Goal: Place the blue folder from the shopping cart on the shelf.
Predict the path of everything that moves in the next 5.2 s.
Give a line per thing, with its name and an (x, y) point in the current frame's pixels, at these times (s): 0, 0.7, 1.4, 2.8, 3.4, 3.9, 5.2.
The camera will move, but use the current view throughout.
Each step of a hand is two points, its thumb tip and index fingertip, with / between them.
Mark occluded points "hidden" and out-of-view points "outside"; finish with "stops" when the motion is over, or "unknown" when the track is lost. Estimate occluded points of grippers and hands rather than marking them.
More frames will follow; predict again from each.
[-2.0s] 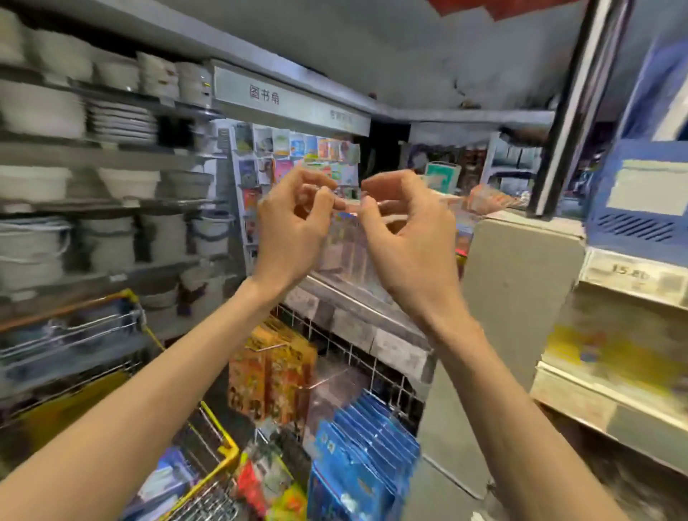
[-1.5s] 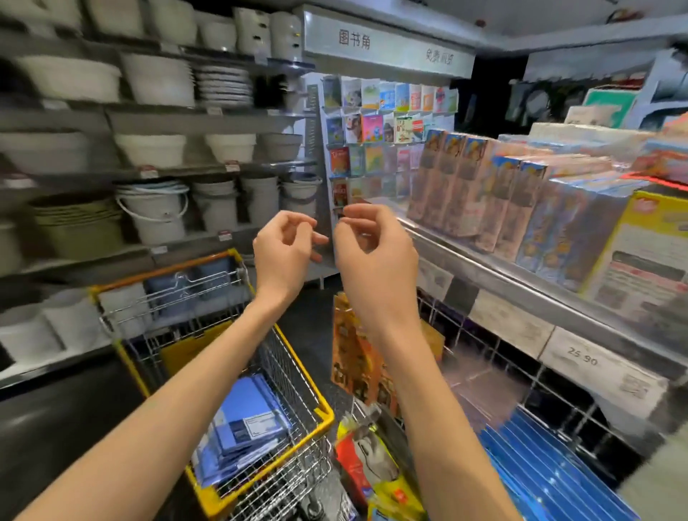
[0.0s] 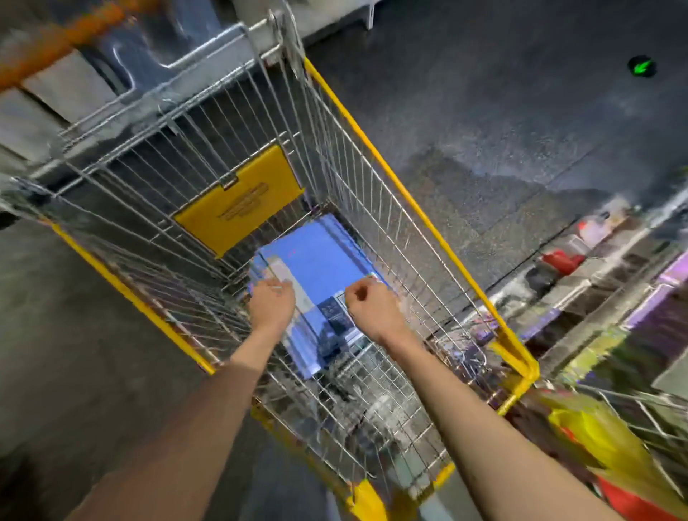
pair of blue folders: (320, 274) (321, 271) (333, 261) (337, 260) (339, 260) (337, 260) outside
left hand: (283, 280)/(278, 284) (298, 278)/(287, 286) (293, 258)/(300, 258) (283, 269)/(265, 280) (317, 225)/(307, 230) (321, 224)/(307, 226) unknown
right hand: (347, 294)/(345, 303) (326, 298)/(330, 298) (322, 280)/(334, 268) (324, 272)/(338, 261) (329, 262)/(334, 261) (326, 265)/(329, 262) unknown

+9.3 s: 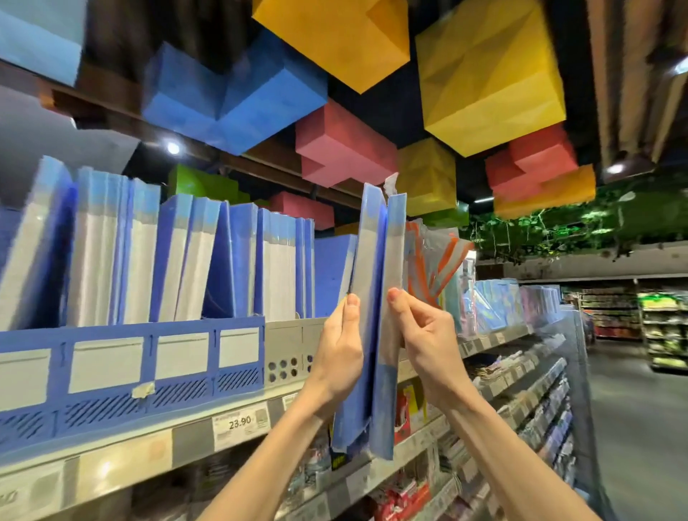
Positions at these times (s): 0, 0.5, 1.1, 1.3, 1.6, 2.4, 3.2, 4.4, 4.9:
pair of blue folders: (372, 320) (392, 312) (421, 294) (427, 286) (442, 265) (415, 229) (352, 243) (336, 254) (337, 253)
left hand: (357, 301)/(351, 288) (395, 292)/(386, 280) (398, 283)/(429, 272) (426, 266)/(440, 257) (417, 277)/(421, 263) (363, 284)/(361, 268) (324, 281)/(332, 259) (360, 286)/(344, 265) (370, 287)/(349, 257)
right hand: (390, 291)/(371, 310) (418, 294)/(402, 289) (436, 275)/(434, 284) (458, 261)/(460, 280) (480, 244)/(484, 261) (445, 219)/(450, 233) (377, 236)/(379, 246) (355, 242)/(357, 243) (352, 240)/(352, 243)

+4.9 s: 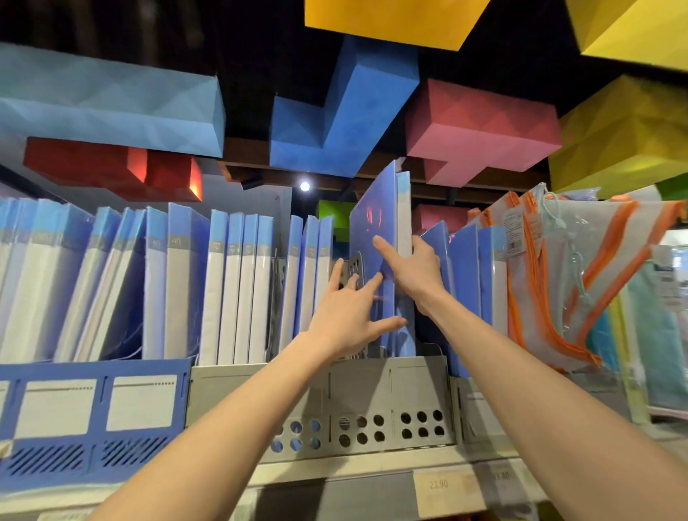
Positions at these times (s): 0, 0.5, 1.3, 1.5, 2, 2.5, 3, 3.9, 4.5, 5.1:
pair of blue folders: (385, 261) (383, 264) (386, 274) (388, 281) (389, 290) (399, 288) (399, 288) hidden hidden hidden
left hand: (410, 312)/(382, 264) (407, 314)/(382, 266) (373, 310)/(373, 262) (349, 305)/(360, 261) (338, 311)/(357, 266) (264, 301)/(272, 286) outside unknown
right hand: (378, 236)/(389, 243) (400, 253)/(393, 259) (390, 272)/(391, 267) (380, 293)/(395, 278) (385, 306)/(403, 279) (347, 287)/(352, 274) (94, 354)/(95, 347) unknown

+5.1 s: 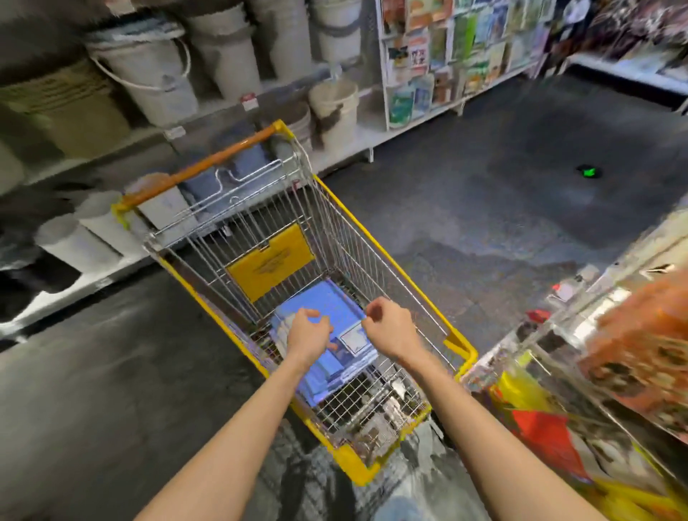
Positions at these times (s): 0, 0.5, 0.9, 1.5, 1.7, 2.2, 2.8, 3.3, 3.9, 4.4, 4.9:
pair of blue folders: (326, 328) (326, 328) (326, 328) (326, 328) (332, 321) (333, 319) (334, 321) (335, 321) (332, 322) (320, 289) (320, 197)
left hand: (323, 317)/(320, 314) (302, 311)/(297, 312) (294, 321)/(290, 327) (304, 322)/(299, 333) (300, 316)/(303, 323) (302, 312)/(302, 319) (304, 316)/(293, 322) (313, 309)/(295, 321) (313, 294)/(294, 302) (307, 245)/(303, 244) (260, 111)/(287, 149)
right hand: (369, 319)/(364, 315) (347, 313)/(347, 313) (327, 321)/(325, 324) (333, 337)/(339, 337) (325, 334)/(333, 332) (318, 339)/(318, 329) (329, 332)/(329, 329) (330, 333)/(329, 332) (321, 301)/(324, 303) (297, 253)/(304, 247) (278, 153)/(293, 126)

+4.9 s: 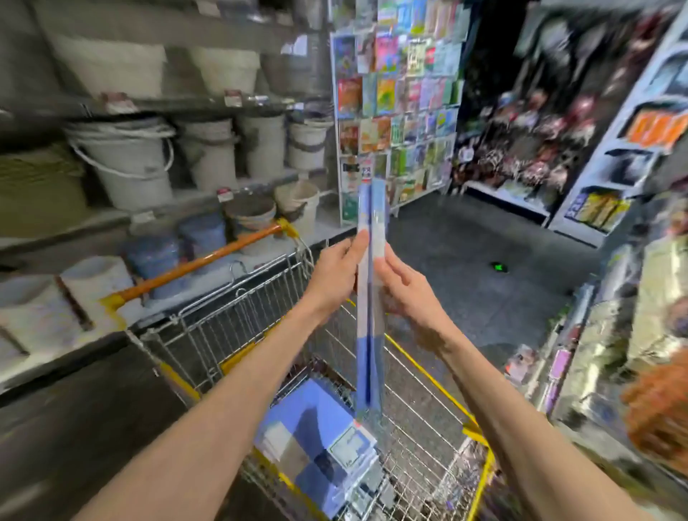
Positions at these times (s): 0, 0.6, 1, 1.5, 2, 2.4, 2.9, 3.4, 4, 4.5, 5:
pair of blue folders: (371, 295) (515, 153) (625, 103) outside outside outside outside outside hidden hidden hidden
left hand: (369, 232)/(378, 260) (559, 1)/(554, 43) outside outside outside outside outside unknown
right hand: (376, 264)/(377, 241) (560, 83)/(595, 3) outside outside outside outside outside unknown

